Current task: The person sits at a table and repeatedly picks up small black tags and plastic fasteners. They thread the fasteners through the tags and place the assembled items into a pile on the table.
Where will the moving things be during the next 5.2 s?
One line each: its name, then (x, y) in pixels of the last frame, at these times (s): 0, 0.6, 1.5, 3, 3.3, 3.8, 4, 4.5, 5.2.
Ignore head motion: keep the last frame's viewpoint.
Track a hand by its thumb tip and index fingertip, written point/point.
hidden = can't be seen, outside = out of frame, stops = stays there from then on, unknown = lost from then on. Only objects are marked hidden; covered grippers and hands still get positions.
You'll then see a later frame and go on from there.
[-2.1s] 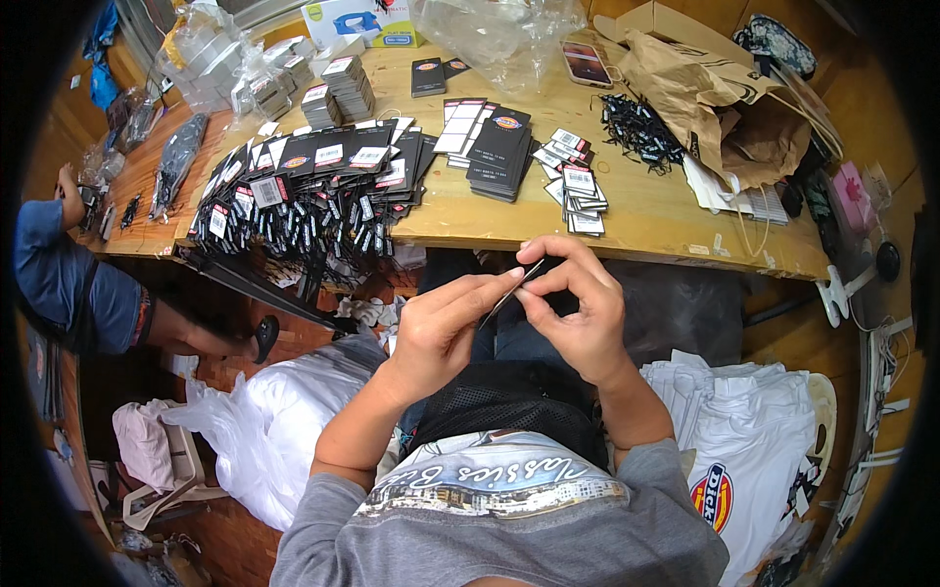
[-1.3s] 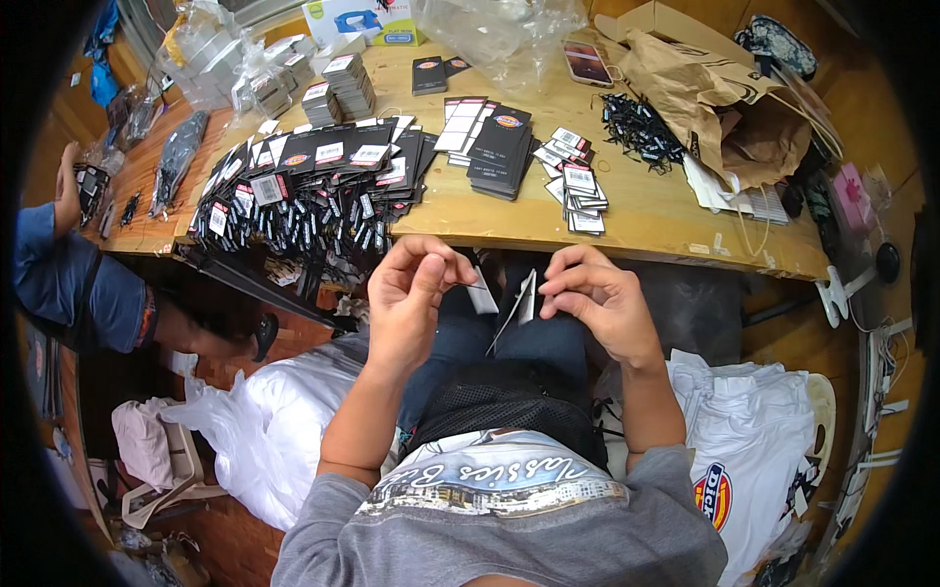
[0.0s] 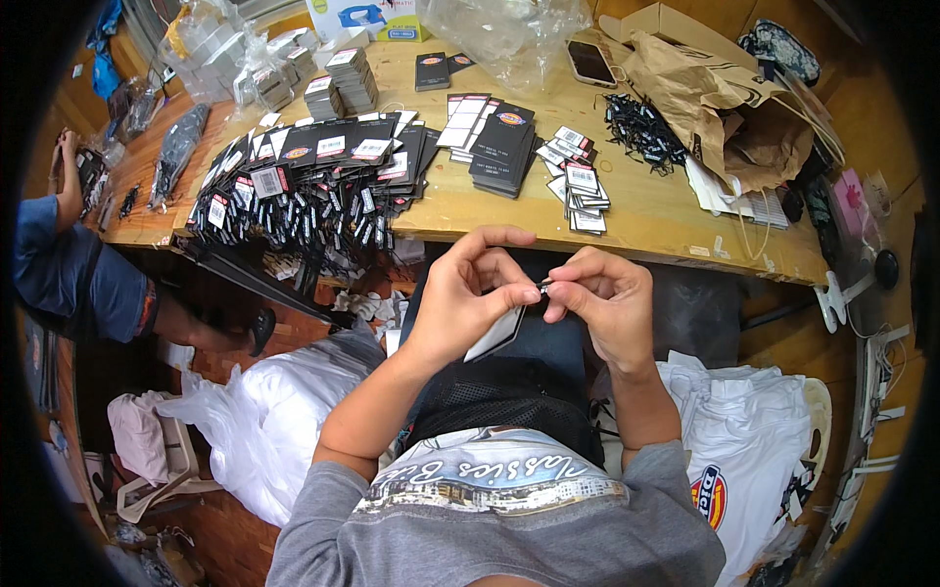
black hang tag set with cord: (496, 332) (530, 298) (397, 92) (413, 141) stops
black Dickies hang tag set: (504, 142) (504, 142) (504, 142) (531, 113) (533, 143) (528, 168) (569, 189) (590, 241) (600, 181)
small white barcode tag: hidden hidden hidden hidden (575, 144) (587, 121) (576, 167) (600, 220) (597, 156)
black cord fastener: hidden hidden hidden hidden hidden hidden hidden (628, 140) (675, 83)
left hand: (534, 292)/(525, 237) (523, 279)/(539, 265) (407, 142)/(424, 149) (521, 80)/(524, 79) (515, 116)/(519, 102) (517, 139)/(513, 127) (554, 153)/(554, 142) (592, 215)/(593, 208) (583, 154)/(591, 144)
right hand: (556, 285)/(555, 272) (523, 205)/(522, 203) (421, 233)/(423, 220) (555, 68)/(558, 78) (580, 152)/(597, 142) (595, 117)/(594, 106) (586, 140)/(588, 124) (632, 146)/(630, 141) (687, 61)/(686, 63)

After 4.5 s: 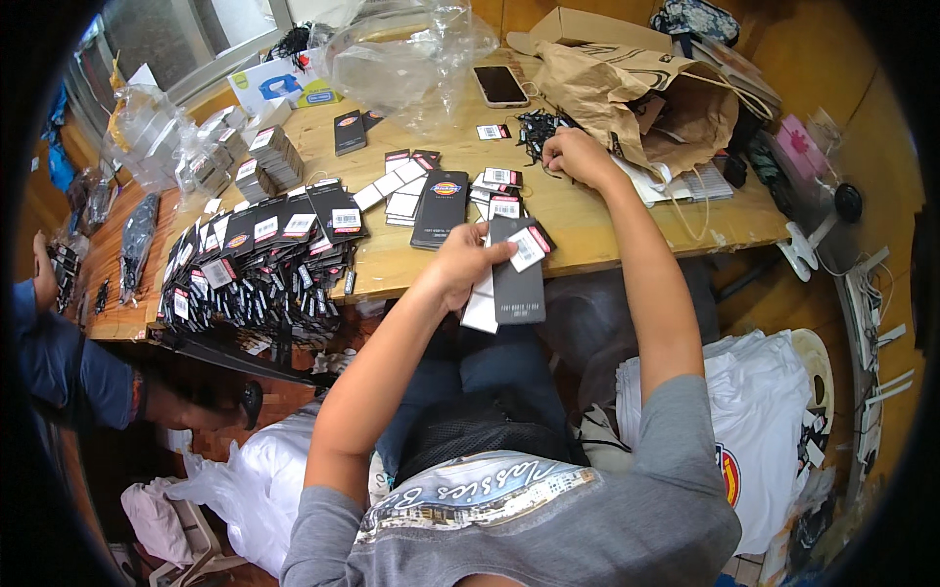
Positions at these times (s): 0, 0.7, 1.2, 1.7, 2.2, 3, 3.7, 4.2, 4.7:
black Dickies hang tag set: (515, 271) (495, 219) (526, 182) (542, 146) (434, 154) (384, 229) (369, 317) (352, 316) (342, 323)
small white barcode tag: (527, 247) (501, 191) (537, 158) (558, 119) (419, 104) (370, 188) (357, 286) (349, 290) (329, 301)
black cord fastener: (549, 156) (578, 90) (600, 64) (548, 65) (525, 139) (521, 213) (507, 221) hidden hidden
left hand: (517, 244)/(519, 236) (485, 193)/(494, 179) (525, 159)/(527, 120) (544, 117)/(549, 103) (398, 116)/(435, 75) (359, 192)/(384, 146) (340, 292)/(368, 240) (322, 288)/(347, 242) (314, 310)/(333, 280)
right hand: (554, 161)/(552, 156) (585, 65)/(585, 66) (607, 39)/(598, 37) (561, 66)/(550, 62) (550, 162)/(523, 146) (564, 222)/(547, 220) (537, 251)/(514, 224) (367, 267)/(364, 273) outside

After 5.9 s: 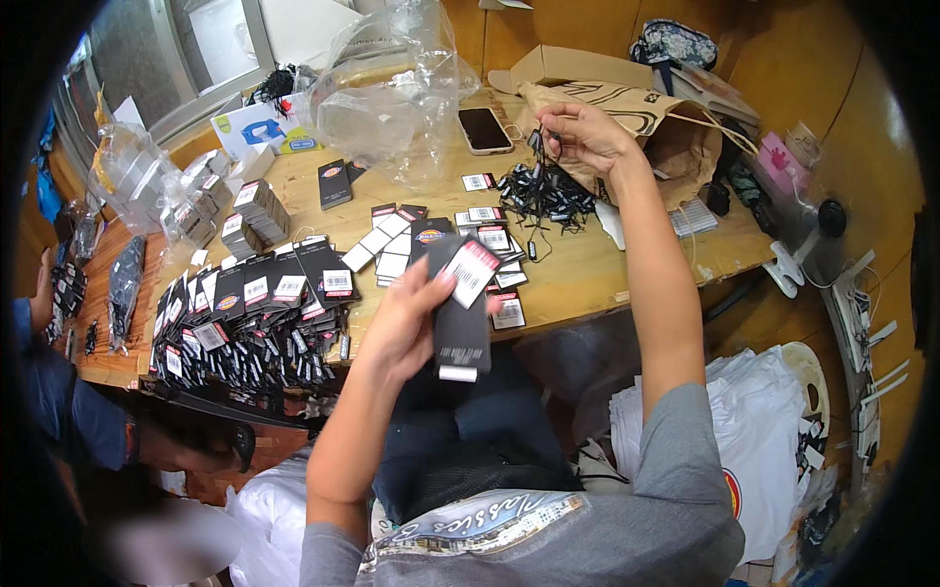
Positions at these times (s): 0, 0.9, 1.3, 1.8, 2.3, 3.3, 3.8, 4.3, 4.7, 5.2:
black Dickies hang tag set: (460, 308) (524, 242) (491, 224) (479, 284) (434, 252) (459, 270) (454, 271) (466, 284) (464, 304) (467, 294)
small white barcode tag: (472, 273) (550, 226) (513, 198) (497, 258) (453, 236) (471, 260) hidden hidden hidden hidden
black cord fastener: (538, 147) (576, 175) (584, 182) (584, 164) (491, 233) (489, 301) (478, 329) (473, 333) (480, 326) (484, 342)
left hand: (455, 269)/(470, 250) (547, 216)/(554, 201) (501, 191)/(511, 189) (482, 255)/(490, 241) (434, 250)/(429, 230) (449, 281)/(458, 250) (435, 286)/(445, 259) (420, 306)/(461, 273) (439, 297)/(462, 274) (446, 290)/(457, 269)
right hand: (544, 121)/(540, 118) (571, 171)/(576, 168) (586, 181)/(582, 178) (619, 139)/(610, 138) (495, 235)/(499, 227) (493, 245)/(504, 242) (489, 268)/(507, 264) (484, 273)/(500, 272) (478, 271)/(490, 270) (483, 284)/(498, 277)

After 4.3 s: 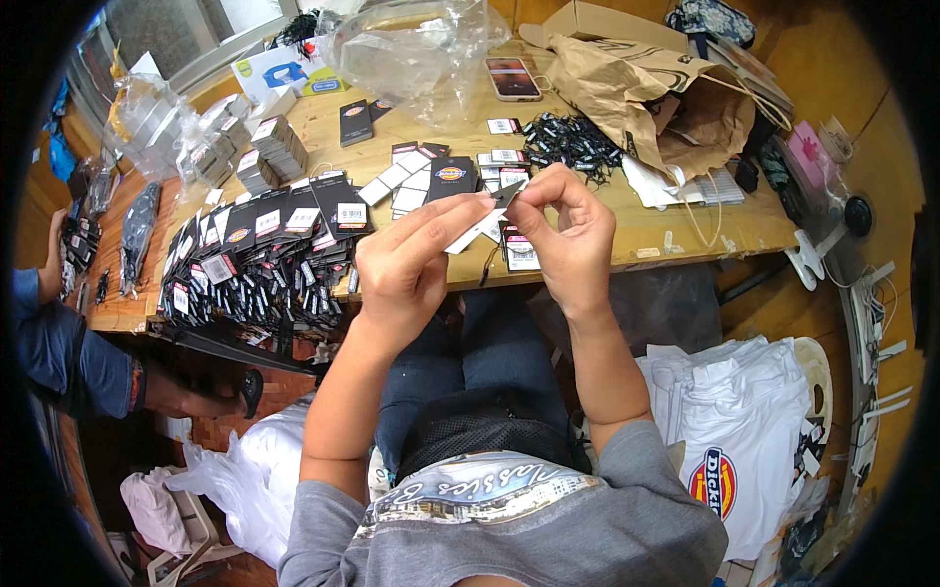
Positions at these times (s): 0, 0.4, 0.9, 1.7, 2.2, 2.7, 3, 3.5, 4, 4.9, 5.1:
black Dickies hang tag set: (485, 214) (480, 237) (484, 224) (437, 232) (432, 217) (404, 190) (460, 250) (537, 191) (441, 229) (272, 202) (272, 196)
black cord fastener: (488, 267) (496, 263) (499, 277) (488, 219) (495, 177) (464, 184) (530, 176) (544, 179) (455, 230) hidden hidden
black Dickies hang tag set: (451, 178) (451, 178) (451, 178) (451, 178) (451, 178) (451, 178) (451, 178) (451, 178) (451, 178) (451, 178) (445, 197)
left hand: (434, 235)/(480, 200) (455, 227)/(481, 203) (463, 218)/(476, 195) (412, 172)/(409, 169) (372, 154)/(378, 147) (436, 187)/(437, 147) (510, 182)/(493, 140) (542, 185)/(525, 141) (439, 256)/(438, 160) (293, 170)/(305, 159) (402, 170)/(394, 144)
right hand: (504, 205)/(521, 205) (497, 205)/(510, 205) (502, 216)/(518, 209) (499, 214)/(498, 206) (518, 194)/(517, 170) (484, 188)/(483, 172) (549, 178)/(545, 166) (556, 181)/(551, 172) (464, 217)/(463, 204) (346, 286)/(343, 268) (454, 191)/(451, 152)

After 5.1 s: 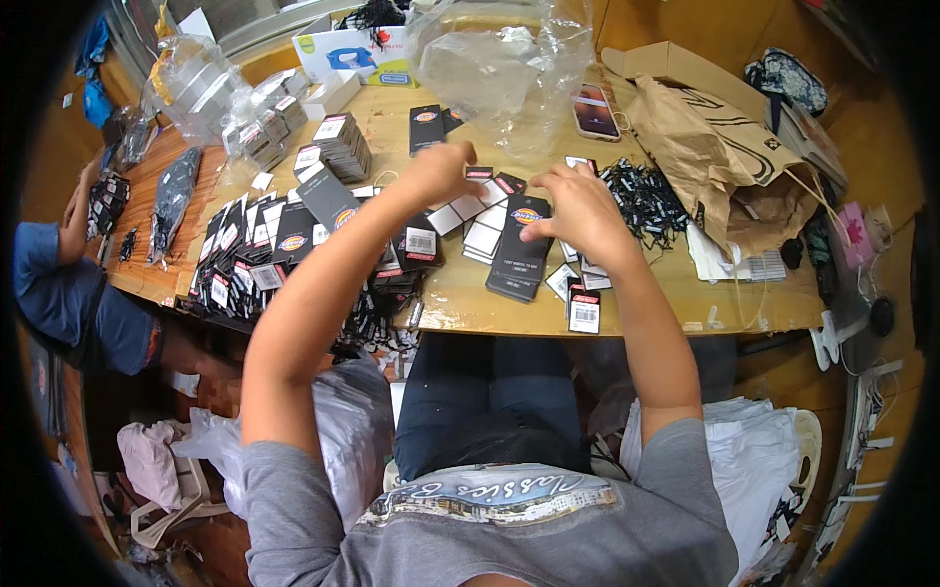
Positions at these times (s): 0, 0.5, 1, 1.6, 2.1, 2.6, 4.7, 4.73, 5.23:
black Dickies hang tag set: (520, 245) (522, 214) (514, 164) (549, 185) (559, 228) (603, 215) (532, 180) (536, 181) (558, 186)
long white label tag: (463, 210) (475, 167) (485, 123) (518, 141) (520, 228) (568, 222) hidden hidden hidden
small white barcode tag: (582, 164) (579, 166) (577, 167) (593, 159) (567, 193) (617, 185) (560, 170) (562, 170) (571, 180)
black cord fastener: hidden hidden hidden hidden (598, 207) (642, 166) (575, 173) stops
left hand: (471, 195)/(465, 164) (488, 147)/(489, 137) (497, 130)/(497, 123) (536, 154)/(527, 142) (554, 199)/(552, 189) (603, 187)/(601, 176) (530, 187)/(536, 153) (530, 188)/(540, 153) (541, 198)/(571, 158)
right hand: (526, 235)/(529, 192) (532, 179)/(536, 168) (572, 172)/(582, 157) (585, 170)/(578, 135) (595, 200)/(603, 194) (640, 150)/(637, 146) (574, 171)/(574, 173) (575, 172)/(574, 174) (578, 174)/(577, 181)

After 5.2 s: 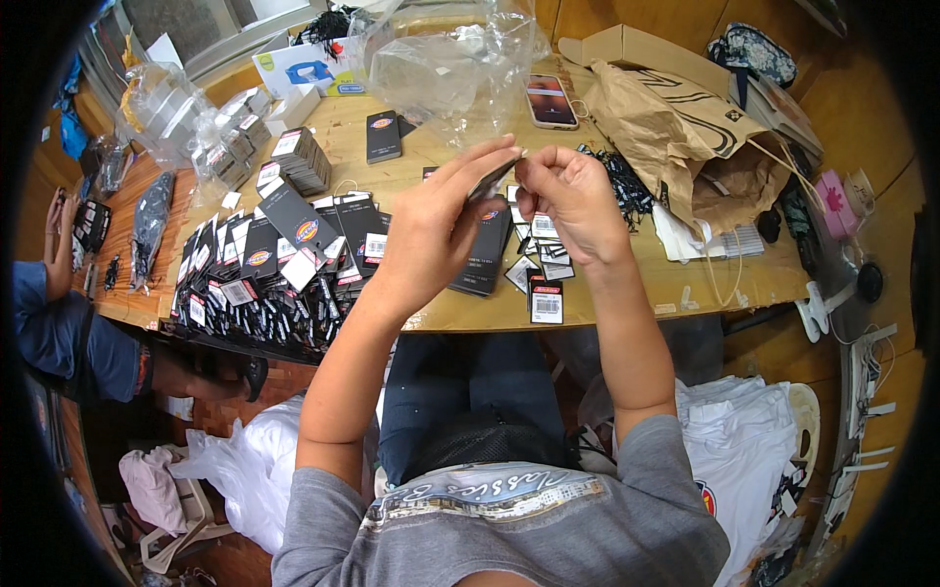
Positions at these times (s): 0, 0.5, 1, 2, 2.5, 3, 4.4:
black Dickies hang tag set: (492, 179) (486, 177) (490, 222) (503, 187) (474, 210) (448, 216) (480, 251)
long white label tag: hidden (451, 175) (464, 207) hidden hidden hidden hidden
small white barcode tag: (499, 171) (507, 180) (506, 199) hidden hidden hidden (486, 219)
black cord fastener: (523, 158) (516, 172) (517, 177) (515, 182) (492, 186) (528, 204) (414, 175)
left hand: (483, 192)/(508, 149) (478, 184)/(479, 152) (463, 164)/(477, 143) (477, 194)/(496, 179) (478, 183)/(477, 156) (417, 148)/(397, 139) (316, 118)/(334, 101)
right hand: (521, 165)/(523, 172) (520, 178)/(534, 178) (517, 182)/(533, 182) (514, 200)/(532, 194) (500, 201)/(510, 189) (545, 181)/(531, 176) (481, 205)/(474, 184)

